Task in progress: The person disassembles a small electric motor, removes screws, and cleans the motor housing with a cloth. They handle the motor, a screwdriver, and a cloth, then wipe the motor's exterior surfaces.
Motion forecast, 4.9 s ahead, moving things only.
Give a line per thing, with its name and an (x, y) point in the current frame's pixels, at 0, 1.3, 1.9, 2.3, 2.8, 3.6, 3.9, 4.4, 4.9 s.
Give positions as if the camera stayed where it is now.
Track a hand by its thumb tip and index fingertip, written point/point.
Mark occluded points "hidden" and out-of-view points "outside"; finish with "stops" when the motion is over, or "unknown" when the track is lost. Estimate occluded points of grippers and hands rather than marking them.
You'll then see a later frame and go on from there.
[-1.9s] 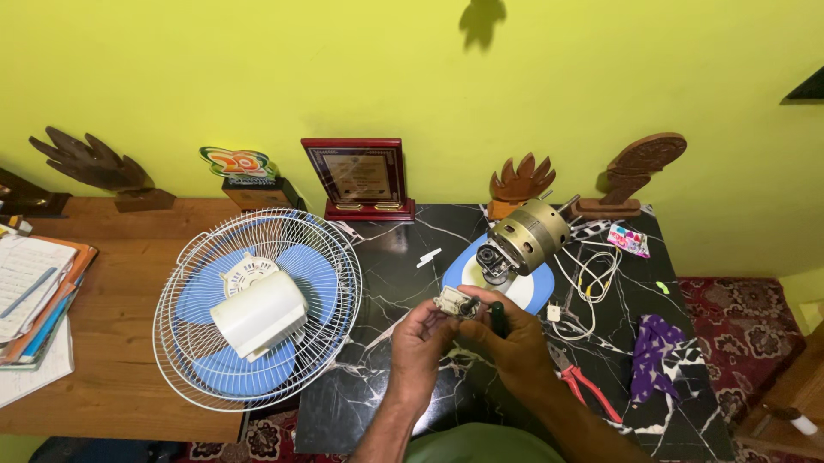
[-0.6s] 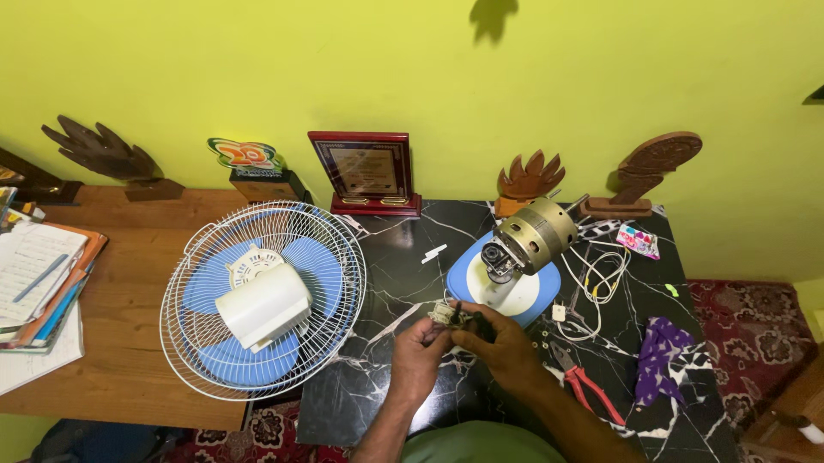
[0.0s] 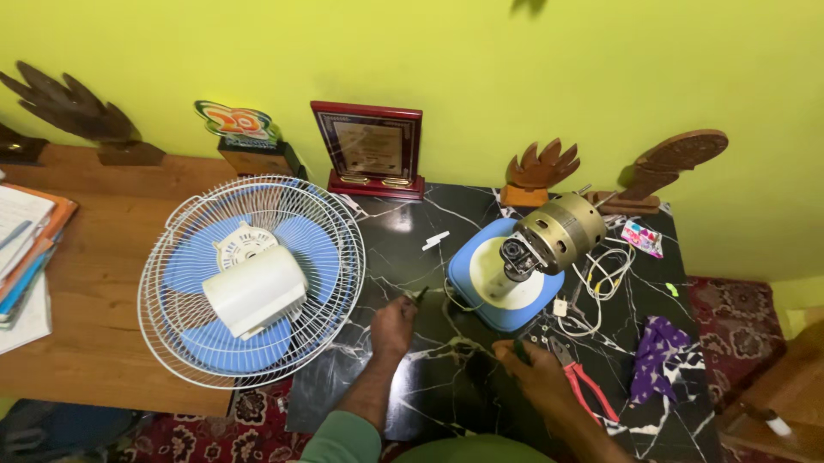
fan motor on white stand: (547, 244) (547, 244) (544, 227) (526, 236) (533, 254) (520, 261) (516, 248) (492, 219) (476, 237)
blue square fan base: (505, 277) (505, 277) (518, 264) (512, 271) (571, 267) (592, 328) (587, 319) (545, 295) (508, 276)
green-handled screwdriver: (520, 350) (547, 304) (576, 297) (584, 294) (625, 280) hidden hidden hidden hidden
small gearbox cover with pin: (415, 300) (382, 290) stops
left hand: (413, 306)/(411, 304) (392, 337)/(382, 308) (549, 268)/(532, 244) (528, 264)/(518, 251) (533, 254)/(536, 245) (525, 274)/(514, 264) (530, 267)/(520, 255) (529, 255)/(514, 244) (498, 263)/(482, 250)
right hand: (501, 350)/(496, 349) (524, 302)/(524, 295) (565, 291)/(551, 289) (569, 285)/(560, 276) (617, 269)/(602, 263) (603, 310)/(586, 310) (603, 309)/(588, 307) (580, 287)/(551, 280) (515, 303)/(508, 296)

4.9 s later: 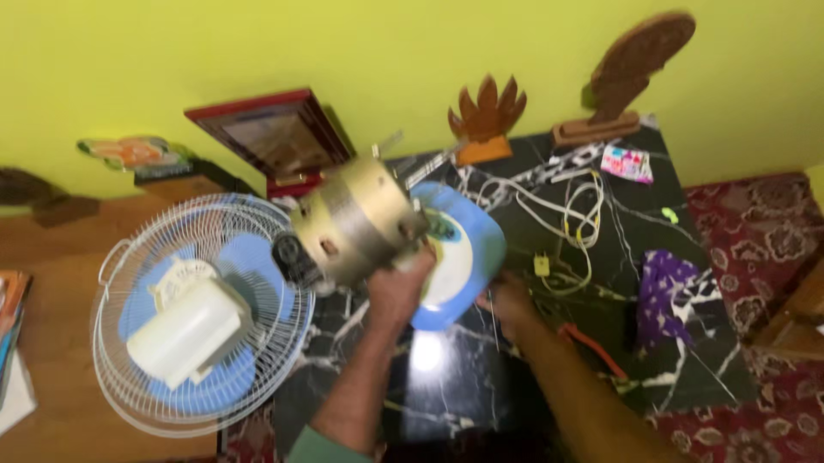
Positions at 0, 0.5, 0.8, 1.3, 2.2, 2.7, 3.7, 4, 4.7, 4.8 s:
fan motor on white stand: (372, 231) (373, 256) (365, 248) (426, 229) (535, 214) (529, 211) (529, 216) (544, 227) (541, 217) (550, 218)
blue square fan base: (448, 257) (432, 275) (437, 278) (485, 259) (449, 287) (454, 299) (446, 297) (443, 298) (450, 288) (448, 296)
left hand: (431, 247)/(416, 234) (412, 272)/(408, 261) (409, 264)/(407, 261) (470, 249)/(453, 233) (410, 285)/(427, 275) (417, 292)/(432, 286) (405, 273)/(409, 264) (403, 283)/(404, 276) (411, 260)/(393, 250) (401, 241)/(392, 242)
right hand: (488, 275)/(480, 269) (481, 299)/(474, 286) (509, 291)/(517, 261) (435, 273)/(438, 245) (454, 308)/(458, 285) (459, 292)/(476, 275) (449, 300)/(473, 279) (465, 286)/(481, 279) (461, 283)/(469, 267) (465, 288)/(472, 270)

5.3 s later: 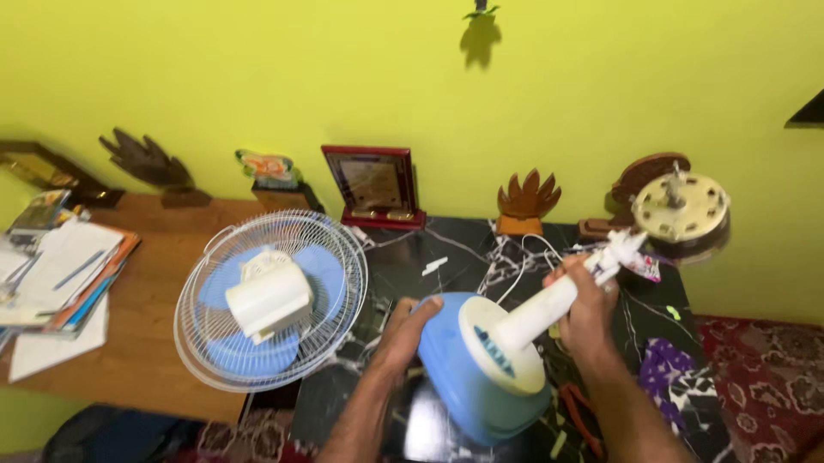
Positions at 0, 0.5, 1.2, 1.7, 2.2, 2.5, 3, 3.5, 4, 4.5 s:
fan motor on white stand: (605, 268) (555, 271) (503, 374) (534, 376) (562, 376) (586, 361) (585, 324) (598, 322) (615, 302) (606, 286)
blue square fan base: (479, 368) (541, 384) (503, 364) (436, 304) (410, 278) (434, 298) (425, 269) (427, 265) (434, 270) (434, 270)
left hand: (433, 303)/(430, 315) (471, 372)/(475, 321) (461, 348)/(436, 309) (391, 295)/(370, 280) (370, 317)/(357, 303) (411, 333)/(413, 298) (421, 295)/(432, 266) (428, 302)/(444, 271) (438, 308)/(448, 272) (436, 400)/(446, 377)
right hand: (570, 262)/(574, 263) (556, 310)/(549, 321) (530, 357)/(524, 365) (524, 331)/(518, 339) (545, 332)/(542, 340) (563, 336)/(560, 341) (558, 366)/(565, 353) (552, 356)/(567, 346) (556, 330)/(573, 322) (546, 316)/(569, 298)

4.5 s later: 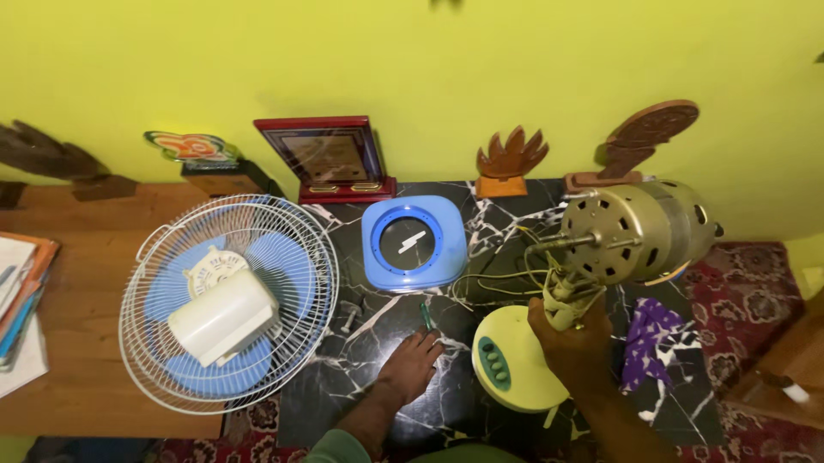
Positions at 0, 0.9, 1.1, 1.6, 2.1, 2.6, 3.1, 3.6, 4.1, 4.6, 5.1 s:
fan motor on white stand: (595, 273) (563, 297) (514, 315) (445, 348) (437, 375) (444, 371) (437, 382) (440, 381) (447, 366) (444, 350) (451, 350)
white power cord with plug: (525, 268) (525, 268) (525, 268) (525, 268) (525, 268) (525, 268) (525, 268) (563, 278) (557, 280) stops
left hand: (430, 371)/(438, 348) (553, 378)/(517, 300) (522, 352)/(493, 316) (454, 381)/(437, 357) (402, 361)/(413, 351) (420, 361)/(426, 347) (408, 356)/(432, 345) (414, 351)/(431, 348) (428, 351)/(436, 335) (428, 368)/(422, 327) (473, 366)/(433, 331)
right hand: (534, 304)/(558, 285) (503, 335)/(530, 303) (466, 339)/(521, 318) (440, 381)/(438, 362) (434, 386)/(425, 375) (429, 389)/(424, 371) (496, 342)/(503, 317) (471, 313)/(472, 307) (510, 294)/(508, 293) (531, 285)/(503, 296) (502, 326)/(486, 340)

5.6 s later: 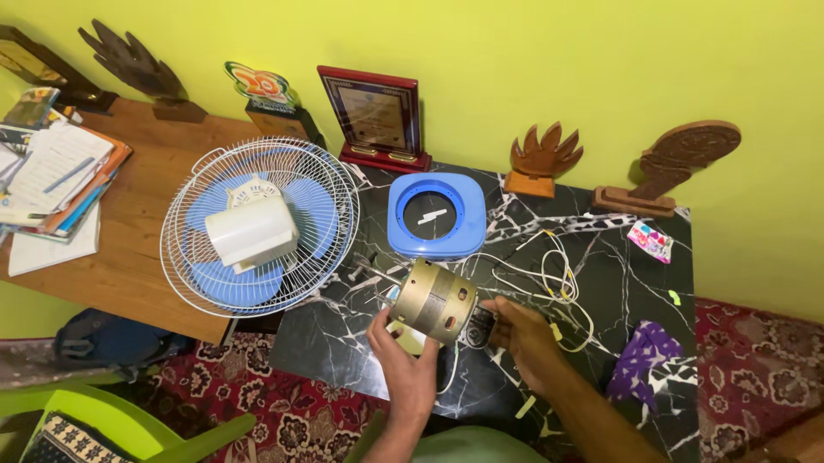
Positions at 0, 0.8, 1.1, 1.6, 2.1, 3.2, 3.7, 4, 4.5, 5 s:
fan motor on white stand: (434, 306) (438, 291) (446, 279) (434, 279) (446, 288) (437, 299) (435, 286) (437, 283) (448, 298) (447, 301)
green-handled screwdriver: (401, 277) (401, 277) (401, 277) (401, 277) (401, 277) (401, 277) (401, 277) (401, 277) (401, 277) (381, 279)
left hand: (441, 329)/(387, 304) (446, 294)/(434, 277) (451, 290)/(449, 260) (441, 295)/(419, 243) (415, 306)/(408, 280) (466, 359)/(469, 344) (469, 351)/(470, 350) (430, 338)/(434, 342) (364, 291)/(365, 277) (374, 296)/(373, 294)
right hand: (503, 299)/(480, 308) (484, 292)/(458, 293) (482, 300)/(462, 301) (484, 290)/(468, 285) (496, 311)/(485, 306) (526, 336)/(523, 332) (533, 305)/(528, 306) (493, 325)/(488, 323) (490, 322)/(483, 321) (508, 311)/(498, 304)

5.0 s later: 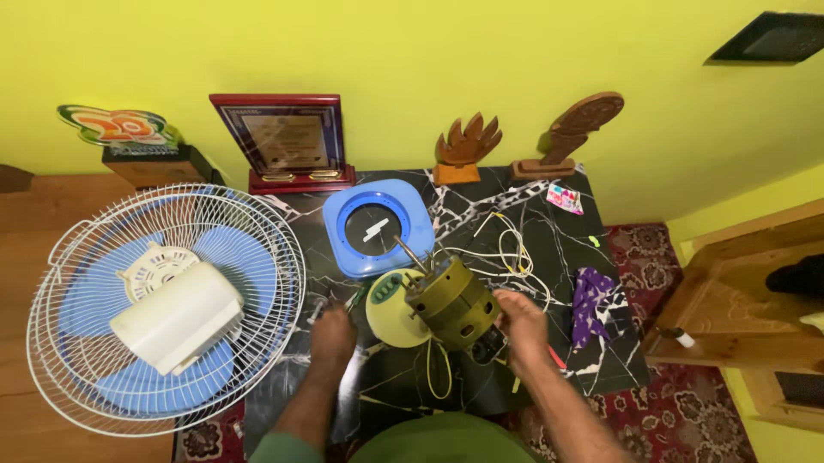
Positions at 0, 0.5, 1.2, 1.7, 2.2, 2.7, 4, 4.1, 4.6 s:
fan motor on white stand: (444, 306) (460, 314) (459, 318) (448, 315) (444, 310) (445, 309) (462, 300) stops
green-handled screwdriver: (352, 302) (493, 324) (547, 272) (521, 298) (533, 276) (568, 369) (580, 297) (579, 295) (572, 304)
left hand: (346, 323)/(344, 320) (467, 373)/(460, 363) (512, 384)/(491, 368) (501, 377)/(486, 362) (495, 372)/(480, 358) (498, 370)/(483, 355) (505, 371)/(478, 356) (506, 371)/(479, 356) (504, 363)/(480, 351)
right hand: (505, 298)/(492, 294) (544, 336)/(529, 313) (541, 307)/(531, 294) (515, 330)/(512, 311) (522, 304)/(518, 292) (548, 371)/(550, 361) (574, 309)/(565, 301) (574, 308)/(564, 301) (566, 314)/(556, 304)

